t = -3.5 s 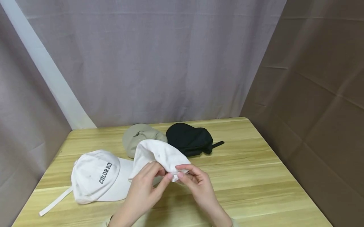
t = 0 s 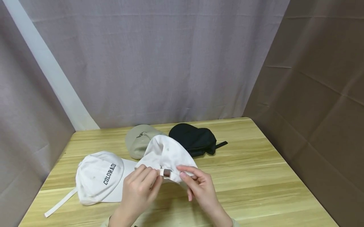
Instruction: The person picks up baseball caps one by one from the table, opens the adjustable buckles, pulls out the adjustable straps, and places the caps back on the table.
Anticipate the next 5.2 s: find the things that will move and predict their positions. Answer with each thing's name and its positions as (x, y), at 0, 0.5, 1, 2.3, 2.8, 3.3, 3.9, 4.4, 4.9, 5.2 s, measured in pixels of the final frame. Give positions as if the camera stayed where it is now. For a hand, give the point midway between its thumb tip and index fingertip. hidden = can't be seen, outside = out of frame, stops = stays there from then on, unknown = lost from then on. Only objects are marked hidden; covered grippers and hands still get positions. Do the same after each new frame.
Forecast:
white baseball cap: (167, 155) (167, 157) (166, 161) (169, 161) (165, 162) (165, 163) (167, 160) (170, 158) stops
left hand: (163, 175) (165, 180) (171, 184) (170, 184) (171, 184) (174, 184) (169, 183) (177, 180) (178, 186) (176, 185)
right hand: (185, 172) (184, 173) (178, 184) (186, 186) (186, 178) (181, 183) (182, 181) (185, 180) (183, 182) (189, 177)

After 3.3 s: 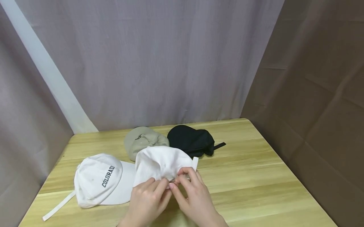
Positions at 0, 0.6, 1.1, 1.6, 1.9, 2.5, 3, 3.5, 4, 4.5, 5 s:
white baseball cap: (163, 164) (165, 161) (168, 160) (167, 160) (169, 159) (167, 159) stops
right hand: (179, 184) (180, 182) (183, 181) (181, 183) (187, 178) (185, 182) (182, 184) (182, 184) (182, 185) (184, 184) (187, 182)

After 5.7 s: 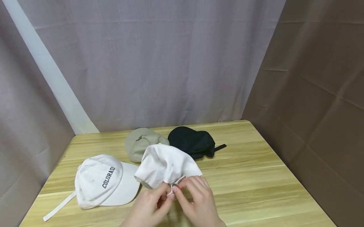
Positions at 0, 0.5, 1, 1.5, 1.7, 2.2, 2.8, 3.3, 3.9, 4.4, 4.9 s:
white baseball cap: (167, 164) (166, 165) (169, 161) (173, 162) (173, 162) (173, 161) (174, 165) (173, 169) (187, 182) (184, 185) (185, 184)
left hand: (178, 195) (176, 197) (168, 194) (145, 186) (144, 186) (141, 176) (137, 160) (148, 145) (191, 177) (200, 204) (192, 202)
right hand: (182, 188) (186, 187) (190, 183) (209, 174) (208, 173) (206, 174) (206, 180) (205, 183) (207, 180) (207, 186) (193, 190)

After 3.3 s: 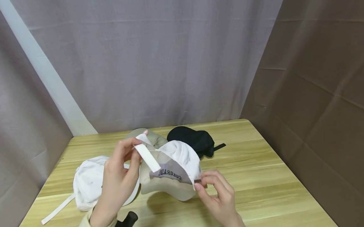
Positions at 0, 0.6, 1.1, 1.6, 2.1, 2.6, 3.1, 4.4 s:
white baseball cap: (172, 170) (186, 182) (183, 185) (185, 185) (186, 187) (218, 181) (238, 172) (245, 174)
left hand: (146, 146) (190, 177) (200, 204) (192, 203) (176, 203) (165, 197) (160, 198) (174, 164)
right hand: (204, 183) (206, 180) (207, 186) (193, 190) (194, 198) (230, 185) (250, 177) (196, 150)

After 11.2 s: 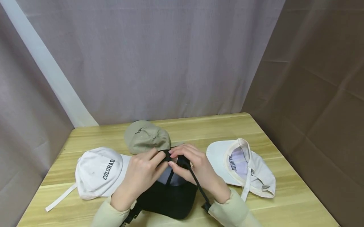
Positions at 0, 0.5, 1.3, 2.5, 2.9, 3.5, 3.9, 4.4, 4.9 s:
black baseball cap: (170, 185) (171, 185) (179, 193) (173, 190) (171, 190) (172, 192) (170, 187) (170, 192) (169, 193)
left hand: (171, 160) (165, 164) (182, 169) (180, 158) (175, 162) (172, 161) (171, 160) (170, 163) (172, 164)
right hand: (177, 160) (178, 163) (190, 145) (184, 158) (176, 161) (177, 164) (177, 160) (173, 163) (173, 163)

